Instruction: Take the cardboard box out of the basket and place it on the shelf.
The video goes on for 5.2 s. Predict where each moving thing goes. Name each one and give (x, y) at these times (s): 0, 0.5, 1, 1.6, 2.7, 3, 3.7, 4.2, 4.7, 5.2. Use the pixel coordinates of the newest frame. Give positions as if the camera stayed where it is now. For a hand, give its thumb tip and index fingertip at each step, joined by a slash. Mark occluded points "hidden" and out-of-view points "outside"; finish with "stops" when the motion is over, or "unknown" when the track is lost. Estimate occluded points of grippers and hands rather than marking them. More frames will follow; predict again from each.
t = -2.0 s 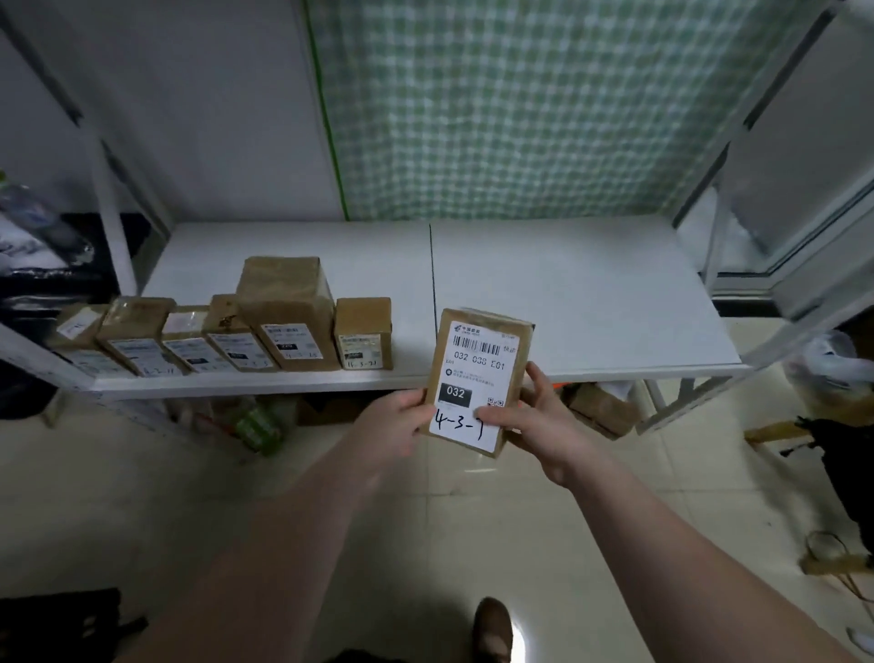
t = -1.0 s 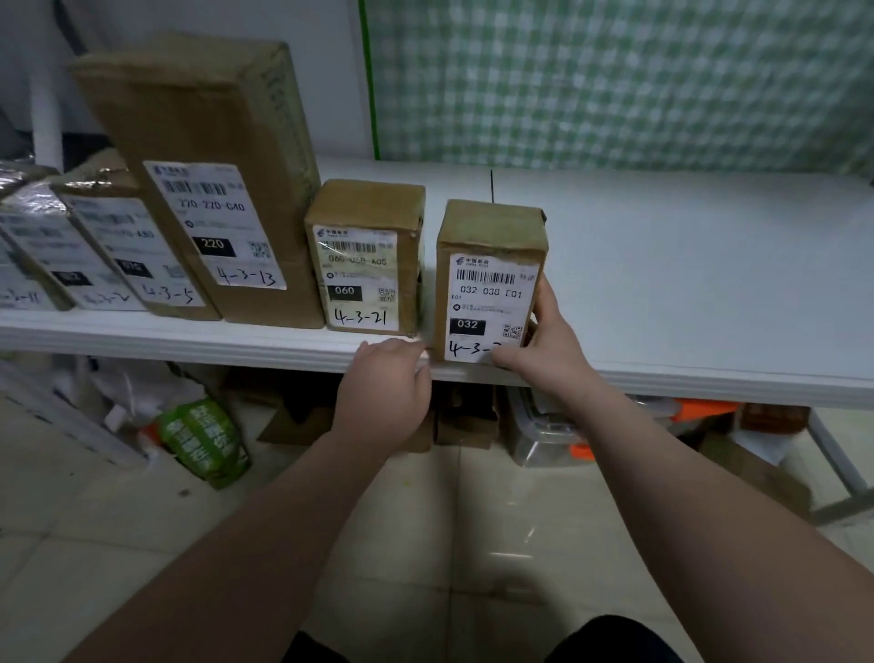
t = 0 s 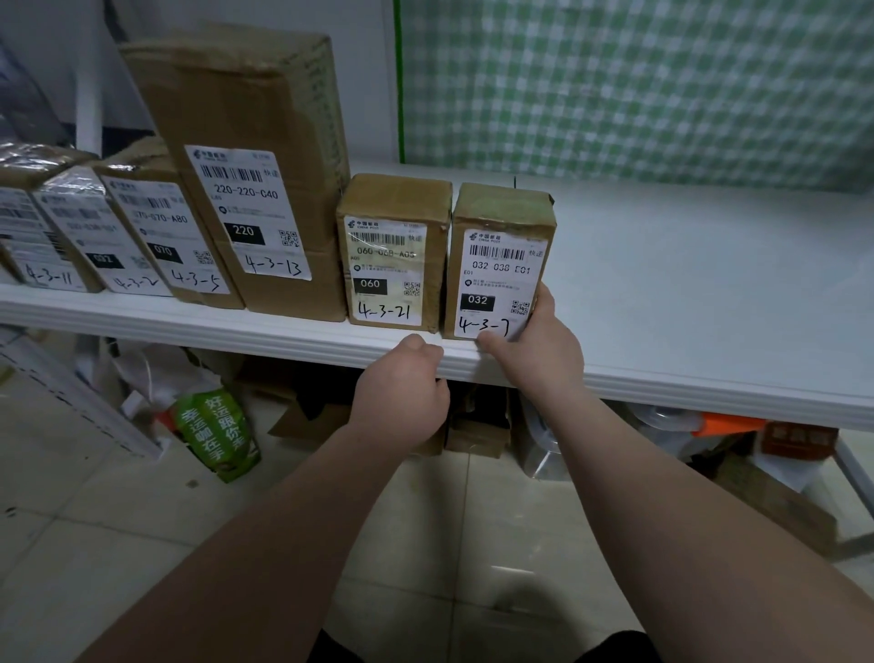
left hand: (440, 368)/(439, 349) (433, 376)/(435, 353) (431, 377)/(433, 360) (434, 355)/(433, 324) unknown
right hand: (484, 332)/(531, 284) (491, 328)/(528, 290) (488, 334)/(524, 298) (522, 335)/(548, 313) unknown

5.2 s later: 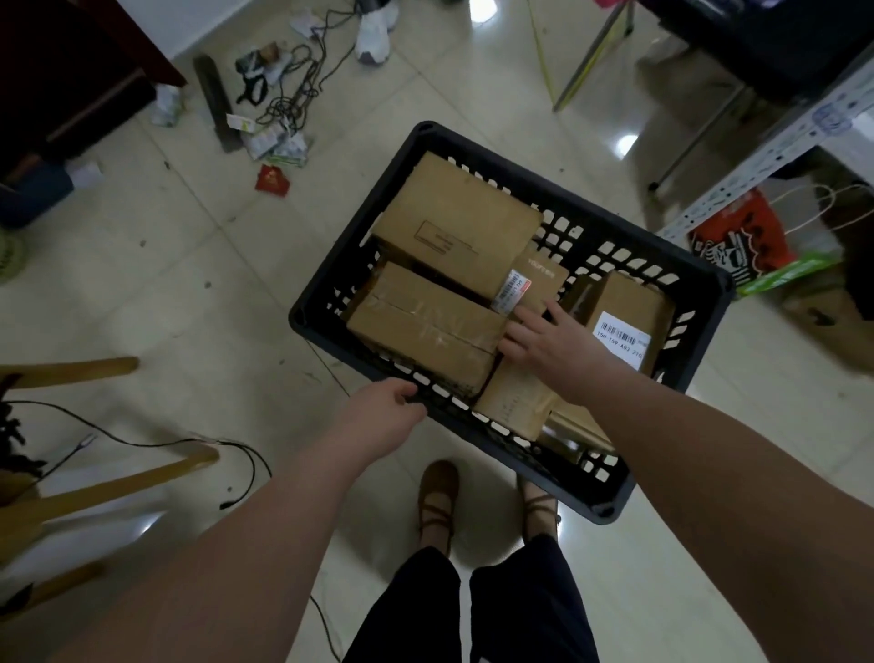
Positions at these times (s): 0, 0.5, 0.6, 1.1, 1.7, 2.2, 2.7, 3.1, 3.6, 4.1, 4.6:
flat cardboard box labeled 4-2-13: (520, 390) (523, 375) (526, 366) (784, 228) hidden hidden hidden hidden hidden hidden hidden
left hand: (422, 399)/(413, 381) (452, 393)/(439, 363) (485, 387)/(455, 332) (625, 191)/(594, 205) unknown
right hand: (553, 375)/(499, 334) (566, 384)/(501, 321) (565, 384)/(511, 302) outside unknown

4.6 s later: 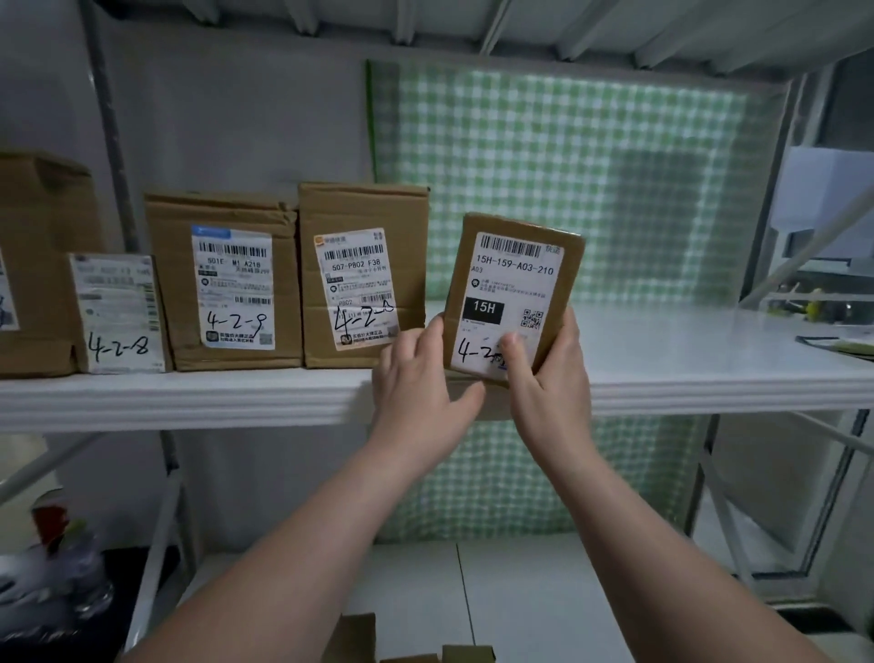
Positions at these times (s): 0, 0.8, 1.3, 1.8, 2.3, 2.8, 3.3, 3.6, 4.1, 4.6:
flat cardboard box labeled 4-2-13: (511, 299) (488, 306) (479, 301) (477, 301) (475, 318) stops
left hand: (479, 378)/(437, 308) (433, 402)/(428, 393) (430, 412)/(427, 397) (426, 413)/(425, 400) (428, 416)/(427, 403) (403, 575)/(396, 549) unknown
right hand: (508, 331)/(544, 294) (451, 359)/(516, 297) (453, 353)/(514, 292) (459, 350)/(530, 295) (474, 362)/(539, 305) (458, 528)/(477, 456) outside unknown

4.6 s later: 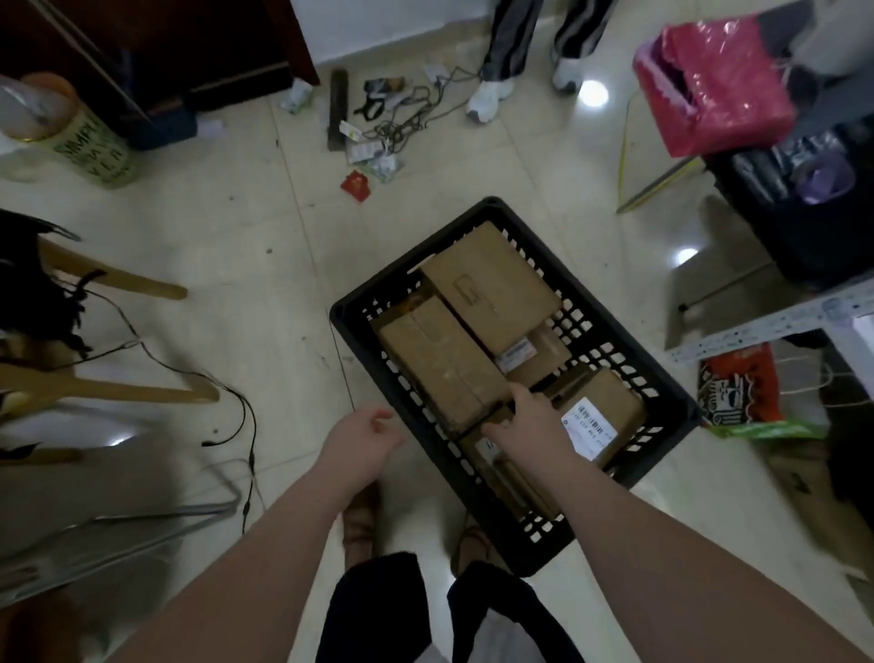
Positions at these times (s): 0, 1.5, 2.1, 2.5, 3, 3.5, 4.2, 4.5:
cardboard box with blue tape: (442, 364) (571, 293) (596, 326) (686, 338) outside outside hidden outside
left hand: (401, 428)/(395, 413) (466, 276)/(482, 237) (438, 380)/(620, 286) (497, 409)/(670, 299) outside/(782, 480) unknown
right hand: (483, 424)/(502, 392) (639, 411)/(537, 384) outside/(785, 387) (811, 479)/(695, 403) outside unknown

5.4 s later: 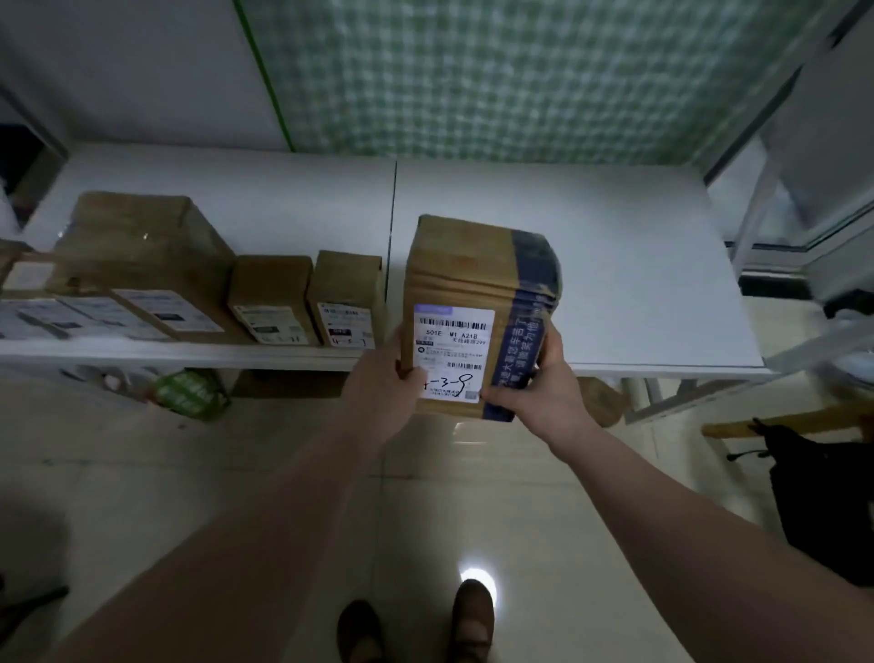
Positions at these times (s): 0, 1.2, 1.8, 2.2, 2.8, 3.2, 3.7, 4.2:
cardboard box with blue tape: (478, 317) (441, 277) (442, 268) (437, 274) (411, 305) stops
left hand: (420, 364)/(424, 337) (398, 360)/(391, 347) (410, 357)/(397, 331) (383, 365)/(364, 345) (215, 585)/(226, 577) outside outside outside
right hand: (475, 394)/(525, 313) (439, 351)/(469, 314) (439, 337)/(464, 314) (438, 347)/(472, 315) (305, 507)/(303, 505) outside outside outside

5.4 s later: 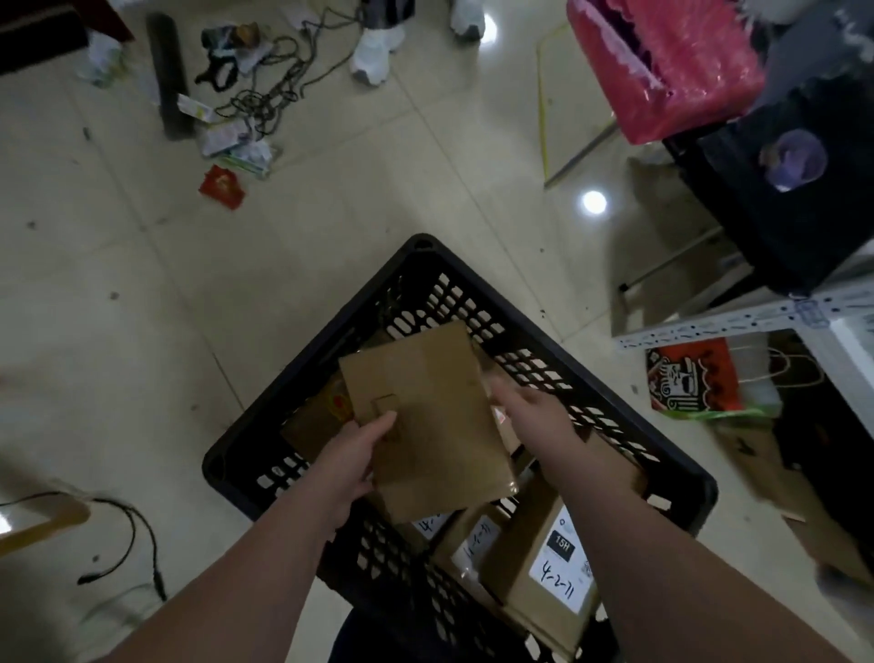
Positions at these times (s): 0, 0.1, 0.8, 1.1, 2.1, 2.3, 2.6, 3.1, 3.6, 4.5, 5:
SF Express cardboard box: (427, 421) (427, 426) outside hidden hidden hidden hidden hidden hidden hidden hidden

